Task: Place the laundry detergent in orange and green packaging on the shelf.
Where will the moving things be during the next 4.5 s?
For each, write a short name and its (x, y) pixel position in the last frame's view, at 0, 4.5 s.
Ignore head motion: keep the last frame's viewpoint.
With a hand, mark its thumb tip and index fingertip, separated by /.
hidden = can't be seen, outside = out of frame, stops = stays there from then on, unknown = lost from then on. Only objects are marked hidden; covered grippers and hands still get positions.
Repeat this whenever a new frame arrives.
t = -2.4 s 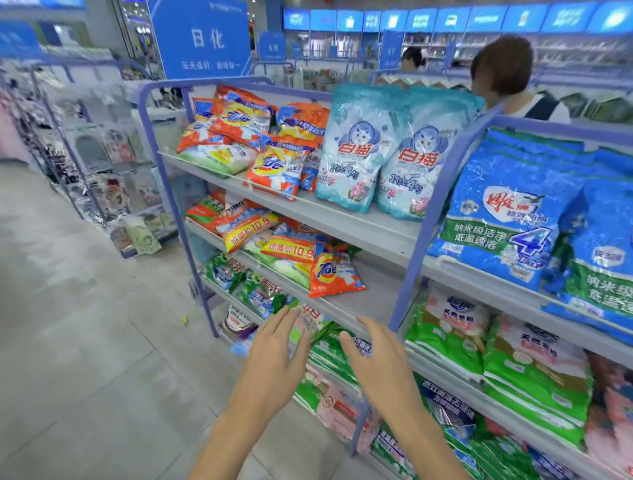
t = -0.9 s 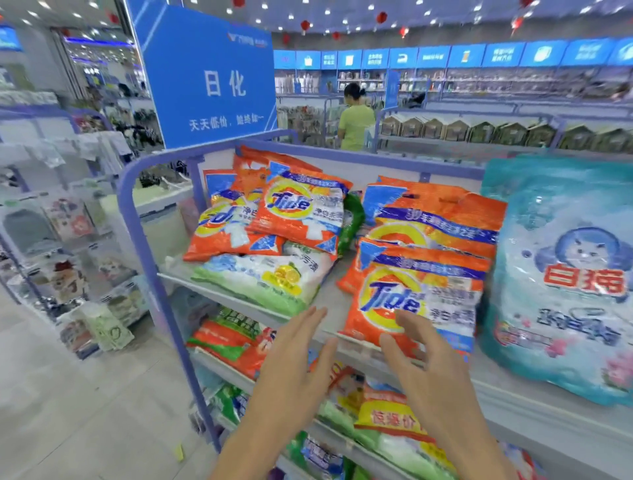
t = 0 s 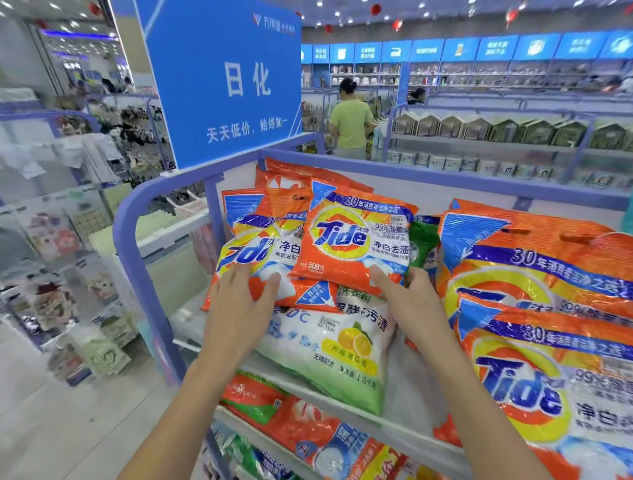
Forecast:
large orange Tide detergent bag: (259, 255) (359, 291)
small orange Tide detergent bag: (356, 238) outside
left hand: (273, 276)/(252, 270) (328, 291)/(311, 280)
right hand: (369, 266)/(389, 269) (556, 430)/(590, 412)

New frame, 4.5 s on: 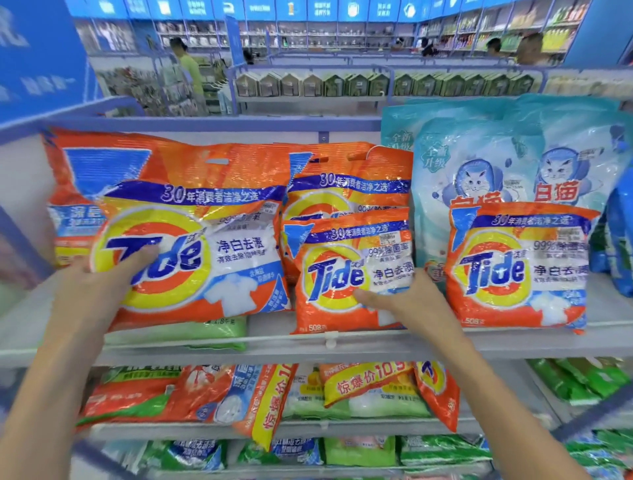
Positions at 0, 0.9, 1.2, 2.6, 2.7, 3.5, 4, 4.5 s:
large orange Tide detergent bag: (188, 242) (207, 238) (270, 204) (354, 246) stops
small orange Tide detergent bag: (519, 265) (519, 265) (519, 265) (519, 265) (519, 265) (519, 266) (569, 222) (494, 256)
small orange Tide detergent bag: (351, 272) (374, 234) (500, 194) (465, 266) (461, 263) (425, 277) (385, 266) (460, 247)
left hand: (146, 249)/(136, 247) (171, 266)/(152, 239) (223, 231)/(224, 216) (424, 258)/(395, 236) (461, 271)/(402, 239) (426, 307)/(395, 273) (391, 298)/(359, 265) (518, 273)/(482, 253)
right hand: (354, 293)/(380, 275) (393, 235)/(399, 220) (509, 204)/(509, 192) (482, 260)/(485, 255) (479, 258)/(480, 250) (546, 295)/(539, 280) (604, 265)/(603, 245) (561, 283)/(535, 266)

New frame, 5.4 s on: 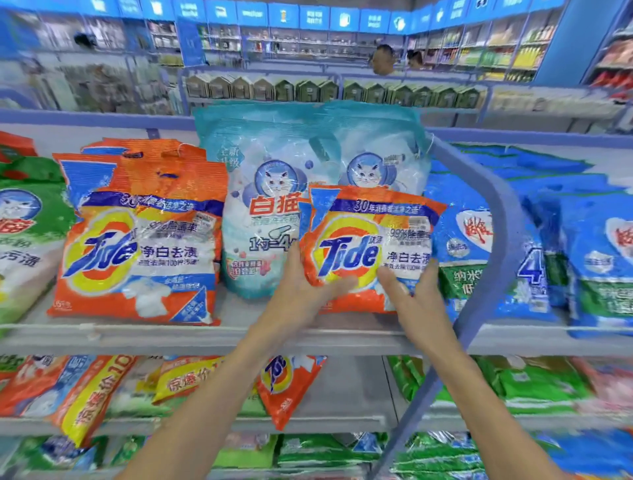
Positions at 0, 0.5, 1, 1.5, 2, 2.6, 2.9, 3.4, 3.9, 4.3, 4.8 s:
small orange Tide detergent bag: (371, 249) (368, 268) (361, 276) stops
small orange Tide detergent bag: (305, 213) (319, 230) stops
green and white White Cat detergent bag: (22, 242) (22, 242) (22, 242) (22, 242) (22, 242) (3, 249) (0, 254) outside outside outside outside
left hand: (353, 281)/(322, 241) (348, 280)/(321, 256) (297, 302)/(270, 267) (30, 381)/(8, 352) outside outside outside outside outside outside outside
right hand: (380, 270)/(403, 251) (375, 297)/(393, 275) (371, 319)/(412, 280) (145, 355)/(157, 312) outside/(9, 281) outside/(53, 248) outside/(21, 256) outside outside outside outside

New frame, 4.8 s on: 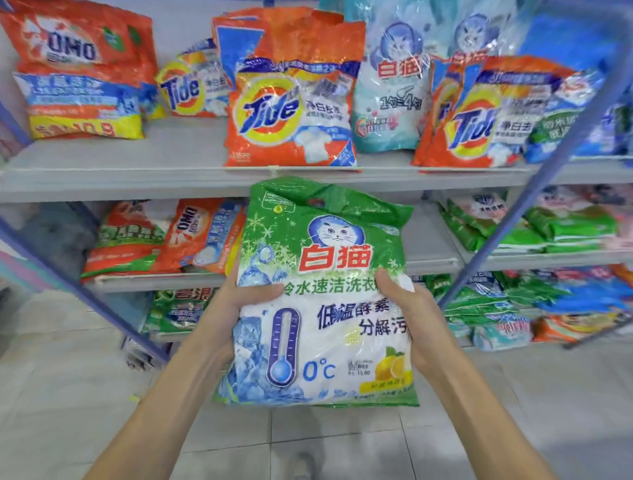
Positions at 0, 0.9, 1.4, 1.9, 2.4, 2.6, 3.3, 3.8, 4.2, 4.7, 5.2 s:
green and white White Cat detergent bag: (321, 295) (420, 276) (411, 233) (417, 232) (419, 226) (413, 227) (423, 237) stops
small orange Tide detergent bag: (382, 236) (382, 236) (382, 236) (382, 236) (382, 236) (364, 229) (354, 224) (343, 240) (360, 254) (406, 249) (330, 191)
left hand: (282, 297)/(273, 254) (403, 278)/(379, 256) (398, 222)/(385, 205) (431, 255)/(407, 222) (420, 247)/(399, 224) (375, 234)/(366, 241) (355, 228)/(353, 223) (327, 231)/(330, 225) (374, 275)/(354, 257) (411, 246)/(387, 244) (278, 163)/(292, 178)
right hand: (370, 270)/(362, 272) (452, 271)/(449, 266) (428, 218)/(437, 220) (421, 237)/(425, 219) (422, 235)/(424, 222) (422, 235)/(423, 222) (405, 236)/(404, 231) (382, 242)/(371, 240) (398, 267)/(386, 249) (435, 243)/(419, 228) (362, 176)/(352, 163)

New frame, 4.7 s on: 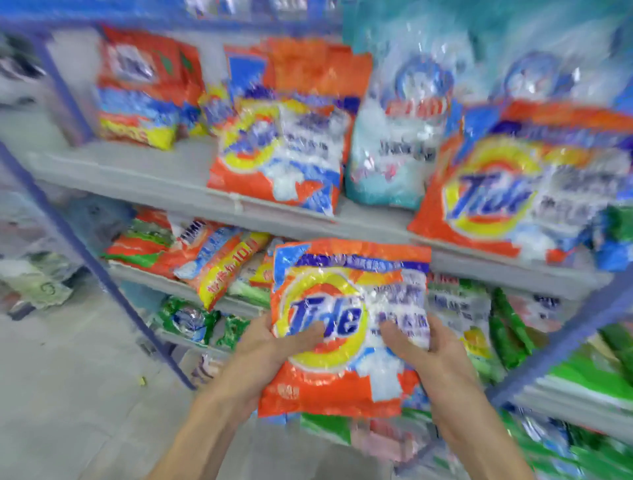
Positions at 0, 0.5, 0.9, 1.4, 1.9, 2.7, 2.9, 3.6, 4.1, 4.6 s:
small orange Tide detergent bag: (346, 327) (231, 217) (138, 159) (140, 116) (197, 105) (203, 94) (202, 95) (204, 101) stops
left hand: (323, 326)/(321, 312) (177, 179)/(217, 201) (105, 130)/(145, 152) (115, 91)/(141, 107) (183, 81)/(187, 81) (195, 135)/(191, 95) (192, 134)/(187, 98) (166, 163)/(175, 143) (216, 178)/(230, 153) (363, 202)/(377, 172)
right hand: (372, 333)/(382, 304) (270, 215)/(276, 197) (175, 167)/(191, 145) (170, 102)/(172, 94) (224, 84)/(243, 80) (216, 133)/(236, 95) (215, 142)/(234, 110) (169, 158)/(188, 138) (261, 185)/(290, 166) (446, 218)/(511, 212)

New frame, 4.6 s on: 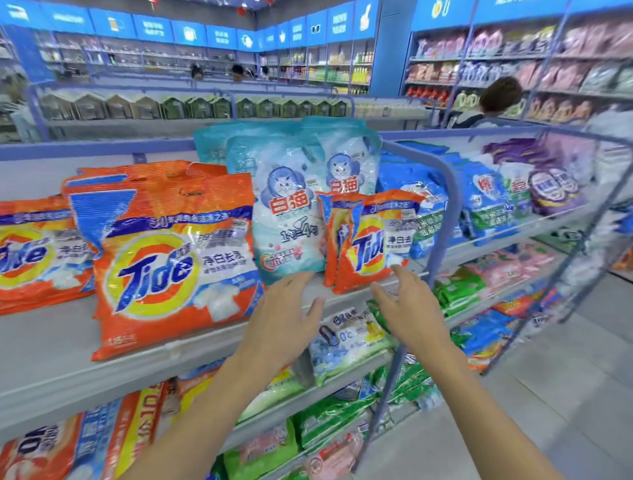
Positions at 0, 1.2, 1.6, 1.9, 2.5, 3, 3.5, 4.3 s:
small orange Tide detergent bag: (379, 240) (333, 244) (293, 256) (260, 269) outside outside (23, 259) outside
small orange Tide detergent bag: (338, 236) (362, 232) (359, 238) (361, 228) (227, 229) (142, 247) (138, 242) (23, 285)
left hand: (325, 295)/(314, 268) (319, 281)/(296, 263) (282, 288)/(258, 272) (249, 306)/(223, 291) outside outside (2, 286)/outside outside
right hand: (374, 281)/(394, 261) (369, 264)/(379, 243) (373, 262)/(368, 250) (377, 258)/(371, 234) (230, 273)/(237, 242) (124, 286)/(147, 257) (124, 284)/(147, 252) (41, 267)/(31, 259)

